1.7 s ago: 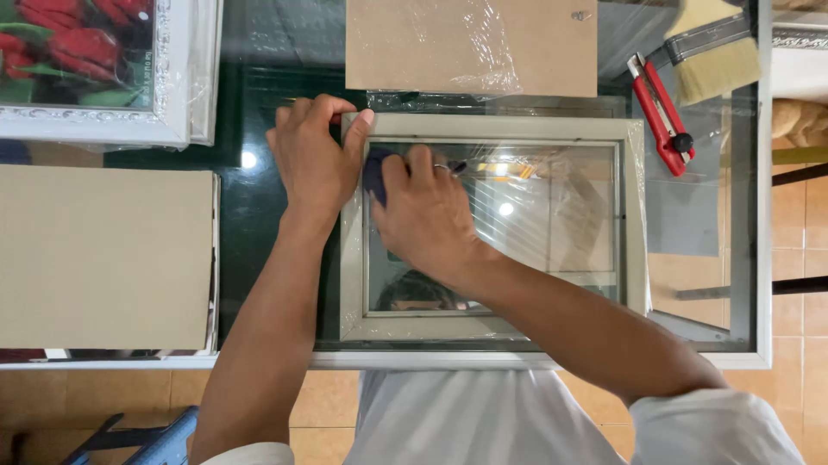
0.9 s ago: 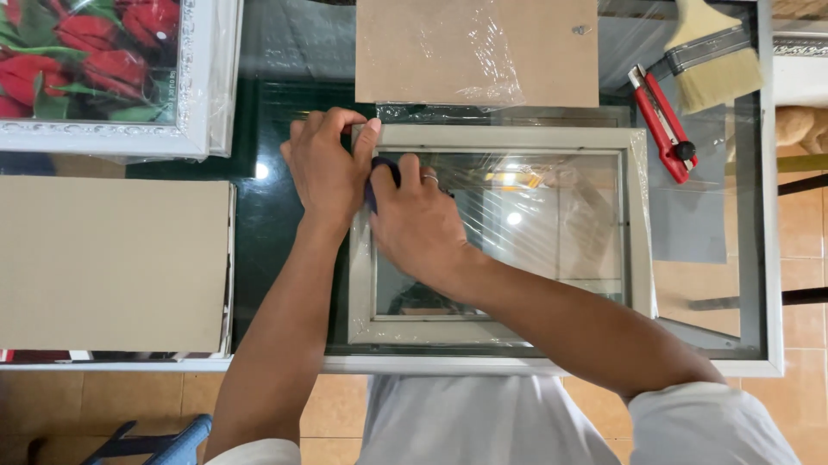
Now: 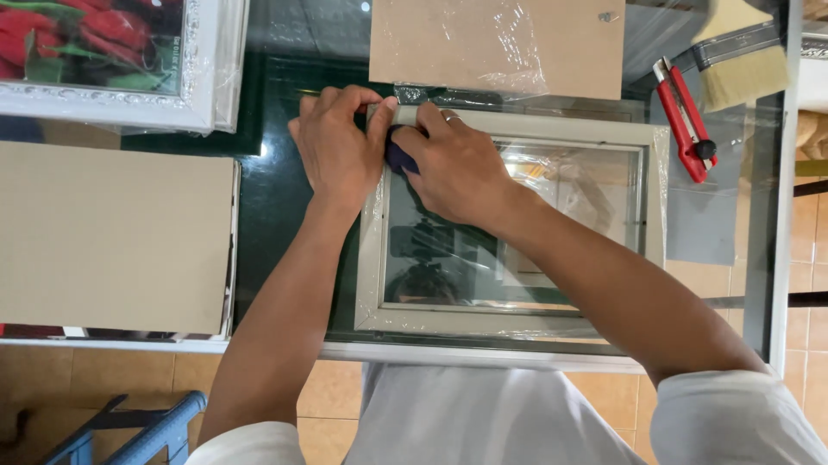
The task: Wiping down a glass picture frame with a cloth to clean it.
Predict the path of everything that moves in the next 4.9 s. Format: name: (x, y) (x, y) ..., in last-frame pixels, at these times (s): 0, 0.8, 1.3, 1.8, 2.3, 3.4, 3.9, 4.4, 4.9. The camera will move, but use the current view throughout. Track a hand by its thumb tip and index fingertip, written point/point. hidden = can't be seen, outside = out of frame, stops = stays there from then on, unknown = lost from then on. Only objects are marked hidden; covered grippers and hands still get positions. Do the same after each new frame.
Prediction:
dark blue cloth: (402, 151) (602, 273) (419, 229) (526, 209) (565, 188) (622, 193) (578, 291) (448, 226) (477, 209)
right hand: (404, 162)/(406, 146) (606, 293)/(588, 266) (423, 250)/(409, 216) (515, 233)/(533, 197) (562, 209)/(577, 181) (626, 180)/(639, 176) (595, 312)/(567, 288) (445, 243)/(442, 212) (467, 226)/(481, 191)

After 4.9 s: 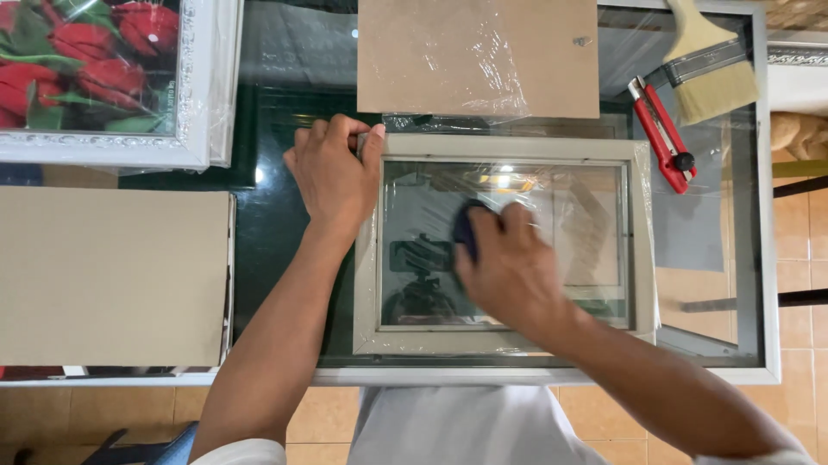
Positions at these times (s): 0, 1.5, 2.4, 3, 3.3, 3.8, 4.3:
dark blue cloth: (470, 229) (529, 183) (559, 191) (621, 210) (484, 203) (412, 217) (604, 256)
cream picture frame with glass pane: (505, 244) (503, 247) (523, 250) (519, 249) (523, 250) (518, 249) (516, 248)
left hand: (384, 131)/(365, 136) (385, 133)/(366, 137) (404, 135)/(386, 141) (403, 133)/(387, 141) (401, 134)/(384, 140) (398, 134)/(379, 140) (391, 130)/(379, 137)
right hand: (460, 246)/(472, 211) (520, 198)/(537, 172) (553, 210)/(572, 182) (614, 214)/(635, 193) (481, 215)/(489, 188) (417, 233)/(417, 213) (602, 264)/(608, 231)

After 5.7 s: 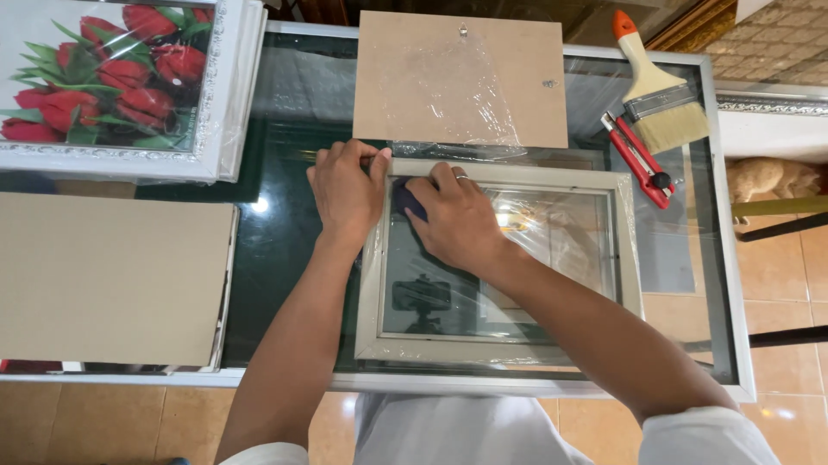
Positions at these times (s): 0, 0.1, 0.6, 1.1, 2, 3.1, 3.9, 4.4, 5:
dark blue cloth: (410, 199) (456, 206) (572, 223) (581, 220) (417, 217) (412, 242) (473, 300) (579, 293) (432, 243)
left hand: (389, 155)/(375, 162) (388, 156)/(373, 164) (392, 160)/(375, 165) (387, 160)/(378, 169) (393, 169)/(383, 166) stops
right hand: (409, 209)/(413, 187) (452, 216)/(456, 194) (565, 229)/(576, 206) (575, 225)/(587, 202) (421, 233)/(427, 209) (424, 258)/(414, 235) (484, 322)/(449, 301) (580, 311)/(569, 280) (435, 259)/(437, 229)

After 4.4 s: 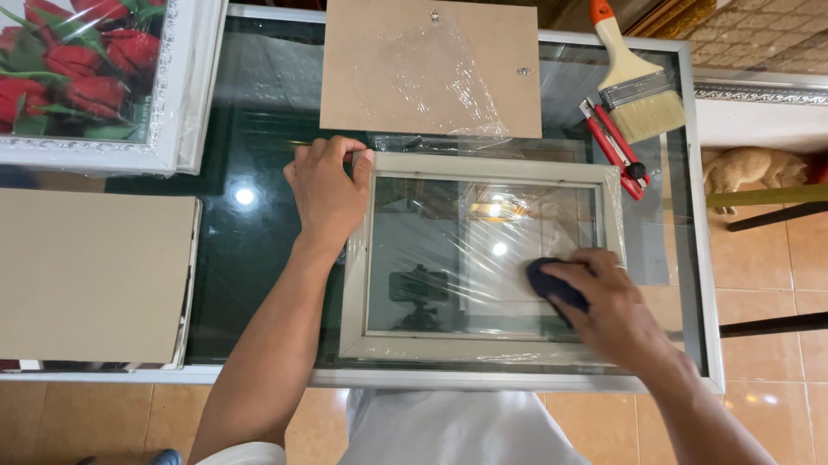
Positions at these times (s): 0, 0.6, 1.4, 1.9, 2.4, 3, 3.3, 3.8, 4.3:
dark blue cloth: (554, 284) (405, 234) (397, 208) (498, 203) (382, 222) (516, 334) (601, 334) (383, 266) (560, 250)
right hand: (555, 301)/(545, 271) (409, 250)/(410, 219) (396, 237)/(395, 194) (493, 223)/(508, 190) (392, 248)/(384, 217) (525, 342)/(509, 329) (626, 343)/(600, 335) (377, 280)/(370, 262) (566, 246)/(568, 218)

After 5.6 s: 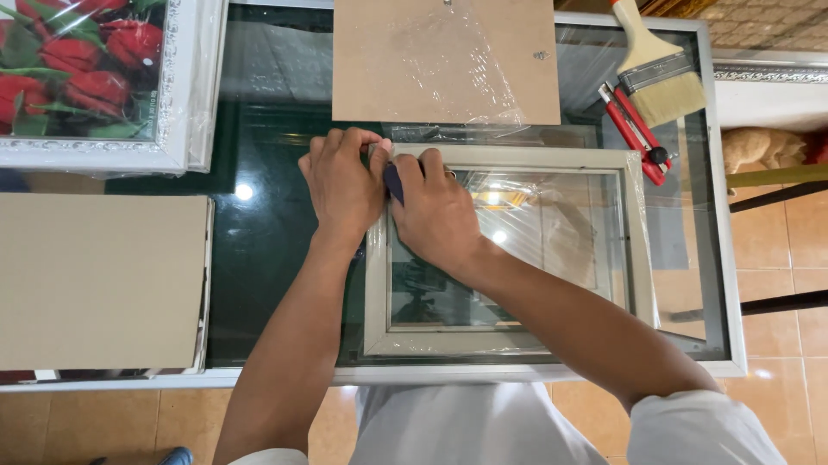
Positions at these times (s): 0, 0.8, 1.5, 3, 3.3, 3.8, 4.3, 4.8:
dark blue cloth: (396, 182) (402, 184) (471, 190) (562, 214) (401, 203) (555, 221) (408, 212) (435, 273)
right hand: (402, 197)/(403, 161) (406, 198)/(406, 159) (468, 202)/(480, 163) (557, 220)/(575, 189) (407, 209)/(402, 173) (549, 230)/(559, 197) (406, 222)/(394, 193) (441, 298)/(414, 268)

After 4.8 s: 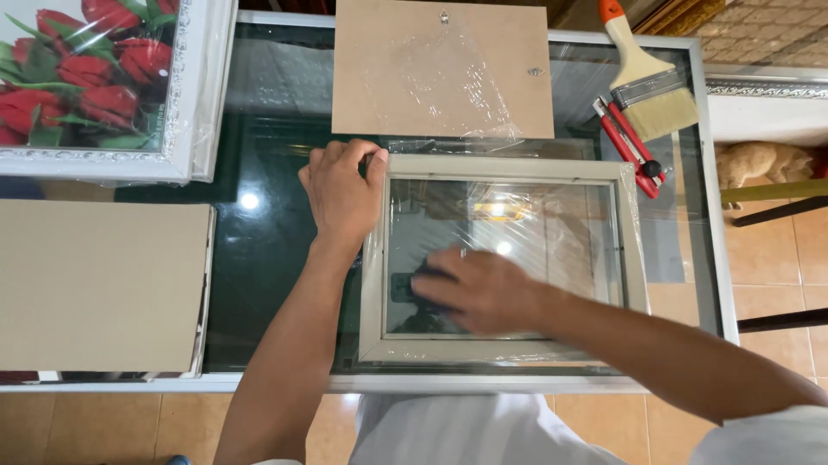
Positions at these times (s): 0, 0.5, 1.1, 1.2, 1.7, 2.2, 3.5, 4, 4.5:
dark blue cloth: (432, 284) (465, 309) (528, 251) (562, 212) (439, 197) (471, 225) (484, 259) (498, 229) (453, 252)
left hand: (384, 155)/(377, 157) (386, 157)/(377, 157) (383, 155)/(376, 157) (383, 155)/(376, 159) (382, 156)/(374, 158) (381, 156)/(372, 158) (461, 268)/(475, 199) (516, 280)/(522, 248) (457, 233)/(429, 205)
right hand: (438, 309)/(411, 279) (475, 330)/(444, 304) (532, 264)/(524, 232) (555, 223)/(569, 185) (443, 211)/(442, 171) (469, 243)/(474, 201) (471, 300)/(488, 244) (504, 268)/(485, 239) (514, 263)/(528, 223)

